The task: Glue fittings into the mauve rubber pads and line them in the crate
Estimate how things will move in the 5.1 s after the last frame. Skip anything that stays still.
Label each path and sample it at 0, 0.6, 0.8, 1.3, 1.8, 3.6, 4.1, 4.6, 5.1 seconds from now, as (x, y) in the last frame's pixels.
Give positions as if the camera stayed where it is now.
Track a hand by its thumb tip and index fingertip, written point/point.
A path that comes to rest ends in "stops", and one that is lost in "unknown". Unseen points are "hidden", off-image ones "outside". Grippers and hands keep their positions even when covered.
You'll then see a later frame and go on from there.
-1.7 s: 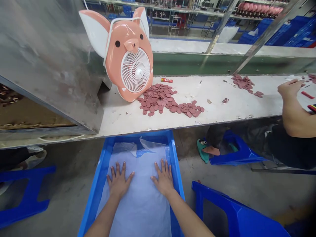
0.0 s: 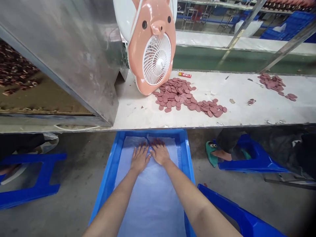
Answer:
blue plastic crate: (147, 188) (147, 188) (147, 188) (147, 188) (149, 205) (153, 187) stops
white liner sheet with torn edge: (149, 184) (150, 185) (150, 184) (154, 191) (154, 191) (154, 191) (154, 191) (154, 178) (151, 183)
left hand: (150, 156)/(149, 147) (152, 152)/(152, 143) (141, 159)/(138, 149) (127, 174)/(121, 164) outside/(104, 233) unknown
right hand: (151, 151)/(151, 143) (155, 151)/(155, 142) (158, 149)/(158, 141) (177, 165)/(181, 155) (198, 214)/(186, 219) outside outside (176, 161)/(177, 157) (159, 139)/(157, 135)

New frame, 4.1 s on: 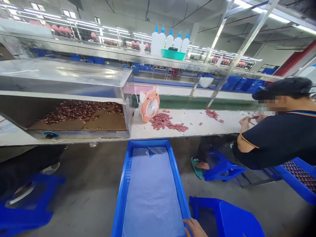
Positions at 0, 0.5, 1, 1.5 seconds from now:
white liner sheet with torn edge: (152, 188) (151, 181) (149, 189) (150, 198)
right hand: (183, 227)/(182, 223) (164, 156)/(164, 155) (154, 149)/(153, 147) (152, 153)/(149, 149)

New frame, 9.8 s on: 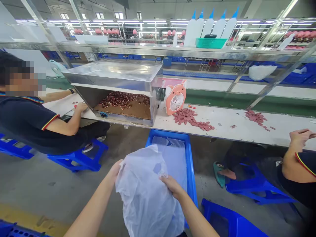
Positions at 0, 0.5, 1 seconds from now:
white liner sheet with hole: (147, 194) (159, 178) (156, 168)
left hand: (127, 157)/(131, 159) (141, 158)/(143, 160) unknown
right hand: (159, 176)/(158, 176) (173, 165)/(172, 166) (155, 160)/(157, 156)

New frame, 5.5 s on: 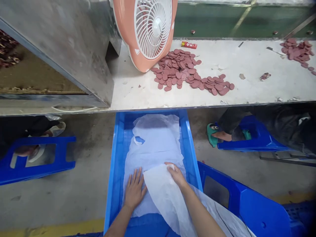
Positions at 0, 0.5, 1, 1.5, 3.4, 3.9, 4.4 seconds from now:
white liner sheet with torn edge: (180, 207) (177, 208) (171, 196) hidden (184, 165) (188, 215) outside
white liner sheet with hole: (153, 158) (153, 156) (147, 158) (151, 168) (146, 157) (149, 153) (149, 153)
left hand: (146, 181)/(145, 169) (148, 167)/(139, 160) (149, 147)/(150, 139) (152, 136)/(151, 128) (143, 122)/(138, 115) (165, 198)/(172, 181) outside/(114, 222)
right hand: (166, 164)/(166, 163) (167, 178)/(168, 172) (165, 176)/(167, 172) (155, 198)/(154, 192) (168, 117)/(170, 115) (203, 213)/(178, 172) outside

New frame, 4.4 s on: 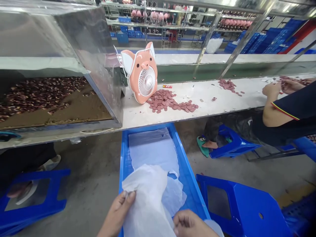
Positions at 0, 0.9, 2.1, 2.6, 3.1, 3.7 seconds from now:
white liner sheet with torn edge: (151, 207) (155, 187) (201, 213) (182, 187) (168, 168) (158, 177)
left hand: (135, 191)/(138, 191) (133, 151)/(132, 154) (159, 193)/(160, 191) (157, 159)/(149, 142) (154, 179)/(157, 179) (140, 198)/(151, 194)
right hand: (171, 230)/(175, 233) (173, 160)/(173, 159) (202, 195)/(204, 190) unknown

